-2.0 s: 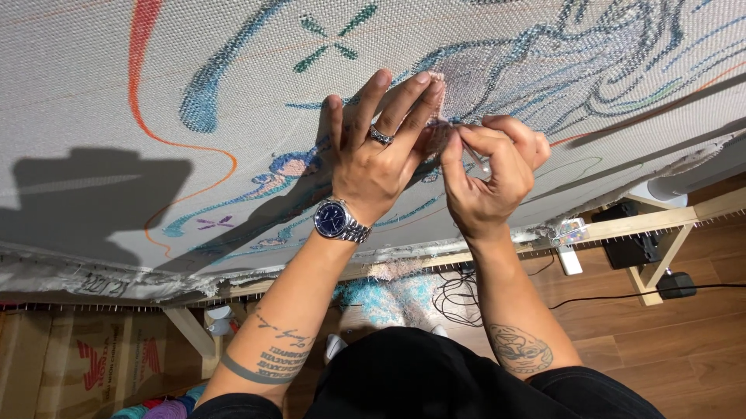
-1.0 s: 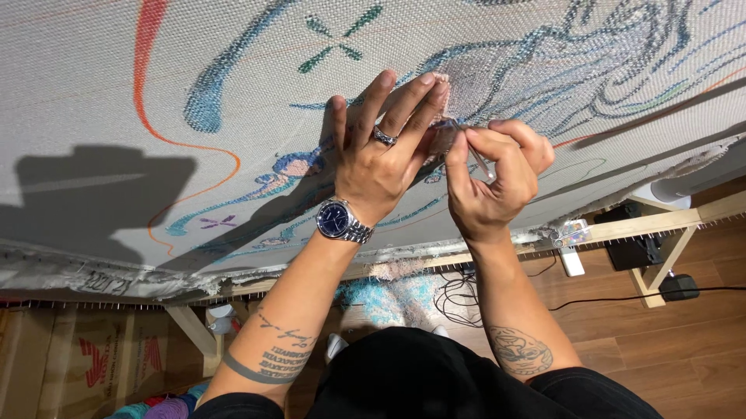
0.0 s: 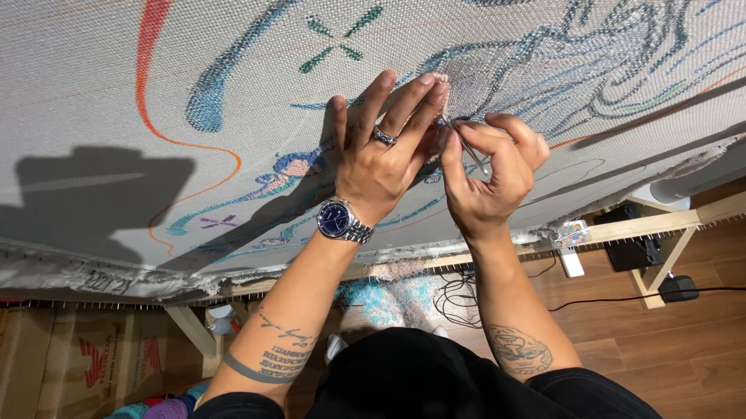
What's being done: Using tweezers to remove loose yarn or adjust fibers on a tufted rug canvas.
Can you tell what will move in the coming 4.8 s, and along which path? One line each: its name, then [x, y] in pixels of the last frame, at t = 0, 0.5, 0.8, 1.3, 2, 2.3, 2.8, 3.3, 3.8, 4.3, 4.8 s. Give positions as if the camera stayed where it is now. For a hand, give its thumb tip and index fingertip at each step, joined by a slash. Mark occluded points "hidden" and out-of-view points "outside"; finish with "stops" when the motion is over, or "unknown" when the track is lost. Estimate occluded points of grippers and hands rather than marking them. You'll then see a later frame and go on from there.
metal tweezers: [467, 148] [463, 146] [468, 150] [465, 146] [464, 145] [491, 155] [481, 151] [480, 147] [516, 153] [493, 150] [556, 140]
left hand: [441, 126]/[444, 85] [439, 126]/[444, 84] [440, 129]/[444, 85] [439, 128]/[442, 85] [439, 128]/[442, 86] [439, 130]/[443, 86] [433, 130]/[444, 87] [436, 133]/[445, 89] [445, 134]/[462, 105] [462, 151]/[456, 138] [466, 182]/[453, 133]
right hand: [452, 134]/[459, 131] [447, 132]/[455, 131] [453, 130]/[458, 133] [449, 133]/[454, 132] [448, 132]/[453, 131] [473, 136]/[479, 135] [461, 134]/[469, 131] [459, 133]/[469, 130] [491, 150]/[502, 146] [471, 157]/[479, 141] [539, 142]/[539, 126]

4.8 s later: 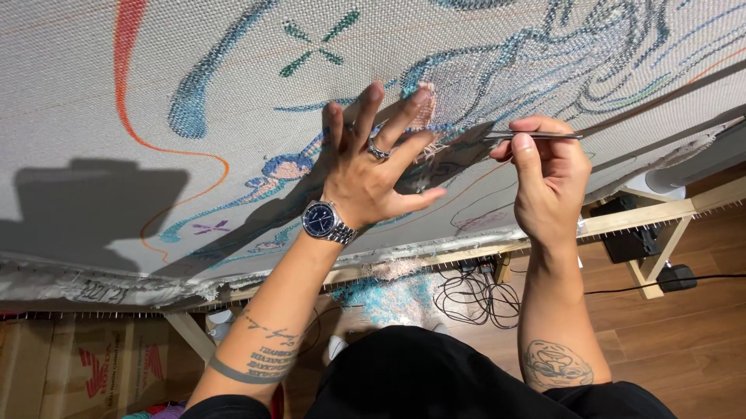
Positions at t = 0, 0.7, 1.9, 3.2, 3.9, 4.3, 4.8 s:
metal tweezers: [535, 136] [538, 142] [450, 152] [471, 148] [484, 141] [451, 142] [465, 148]
left hand: [450, 181]/[435, 133] [434, 224]/[411, 192] [428, 123]/[424, 87] [425, 129]/[423, 89] [421, 133]/[423, 93] [427, 126]/[425, 89] [426, 127]/[421, 88]
right hand: [519, 139]/[518, 123] [528, 145]/[516, 138] [436, 141]/[444, 143] [453, 136]/[459, 134] [469, 132]/[474, 128] [432, 131]/[440, 130] [443, 134]/[454, 131]

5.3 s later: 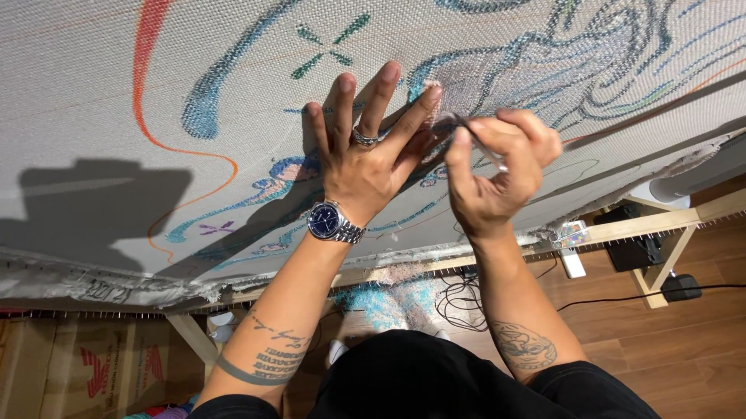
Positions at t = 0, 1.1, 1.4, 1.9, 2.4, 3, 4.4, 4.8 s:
metal tweezers: [481, 143] [453, 140] [462, 145] [461, 141] [485, 148] [482, 144] [464, 135] [483, 141]
right hand: [460, 131]/[469, 128] [441, 123]/[448, 133] [450, 125]/[455, 131] [443, 124]/[452, 127] [466, 134]/[475, 134] [467, 120]/[471, 127] [442, 121]/[453, 121] [459, 125]/[471, 124]

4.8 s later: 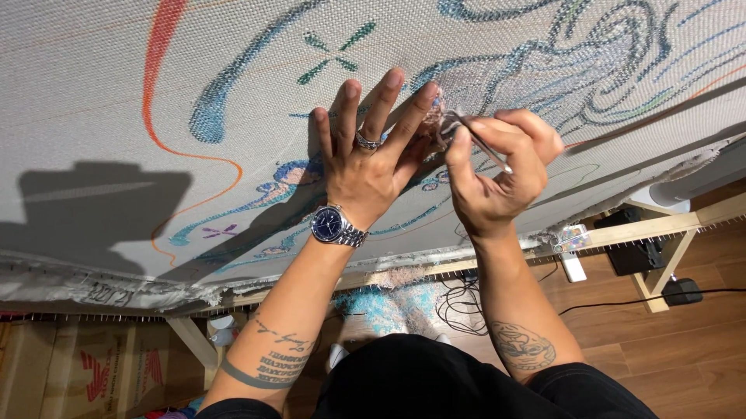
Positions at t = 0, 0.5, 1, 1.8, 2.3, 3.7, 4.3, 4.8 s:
metal tweezers: [483, 145] [480, 147] [458, 140] [505, 143] [513, 126] [532, 129] [515, 127] [503, 140]
left hand: [437, 132]/[432, 91] [430, 138]/[432, 95] [434, 130]/[431, 90] [432, 135]/[439, 97] [444, 138]/[440, 139] [455, 168]/[451, 145] [450, 190]/[433, 167] [419, 132]/[431, 96]
right hand: [460, 131]/[471, 129] [460, 124]/[466, 124] [446, 122]/[451, 128] [480, 149]/[489, 138] [486, 142]/[489, 133] [510, 136]/[516, 122] [494, 130]/[506, 110] [488, 134]/[490, 117]

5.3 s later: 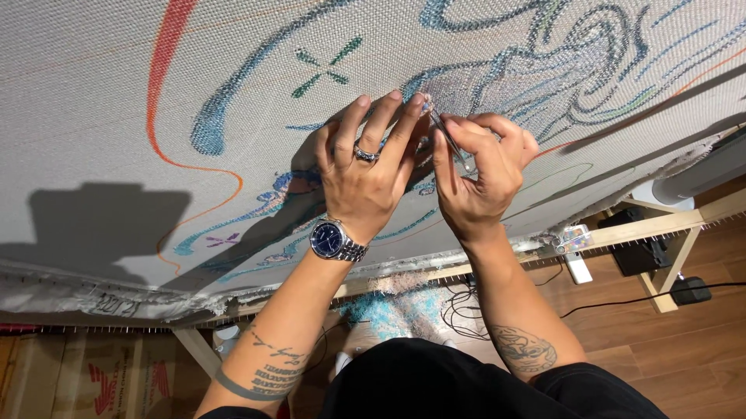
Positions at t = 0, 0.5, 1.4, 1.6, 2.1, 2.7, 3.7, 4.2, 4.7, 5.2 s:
metal tweezers: [450, 140] [489, 142] [477, 144] [453, 143] [464, 145] [481, 139] [473, 145] [457, 131] [460, 132] [467, 134]
right hand: [433, 128]/[441, 122] [472, 123]/[477, 119] [458, 127]/[463, 123] [436, 126]/[441, 125] [445, 126]/[453, 124] [465, 120]/[470, 118] [449, 130]/[456, 127] [443, 116]/[445, 114] [440, 121]/[448, 116] [444, 121]/[451, 119]

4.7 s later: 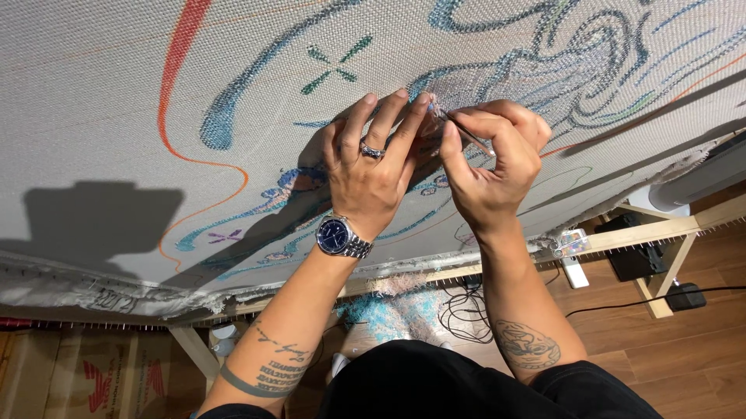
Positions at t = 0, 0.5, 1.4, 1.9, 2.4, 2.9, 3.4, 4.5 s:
metal tweezers: [467, 133] [474, 135] [464, 131] [465, 133] [470, 137] [482, 150] [473, 135] [505, 145]
left hand: [410, 135]/[428, 99] [409, 137]/[429, 98] [407, 136]/[429, 98] [409, 136]/[430, 98] [411, 136]/[429, 97] [412, 138]/[430, 99] [409, 139]/[429, 99] [437, 121]/[438, 115]
right hand: [448, 121]/[456, 117] [451, 122]/[459, 120] [447, 117]/[450, 117] [445, 119]/[453, 117] [448, 122]/[453, 119] [453, 135]/[460, 132] [446, 121]/[453, 119] [476, 133]/[486, 129]

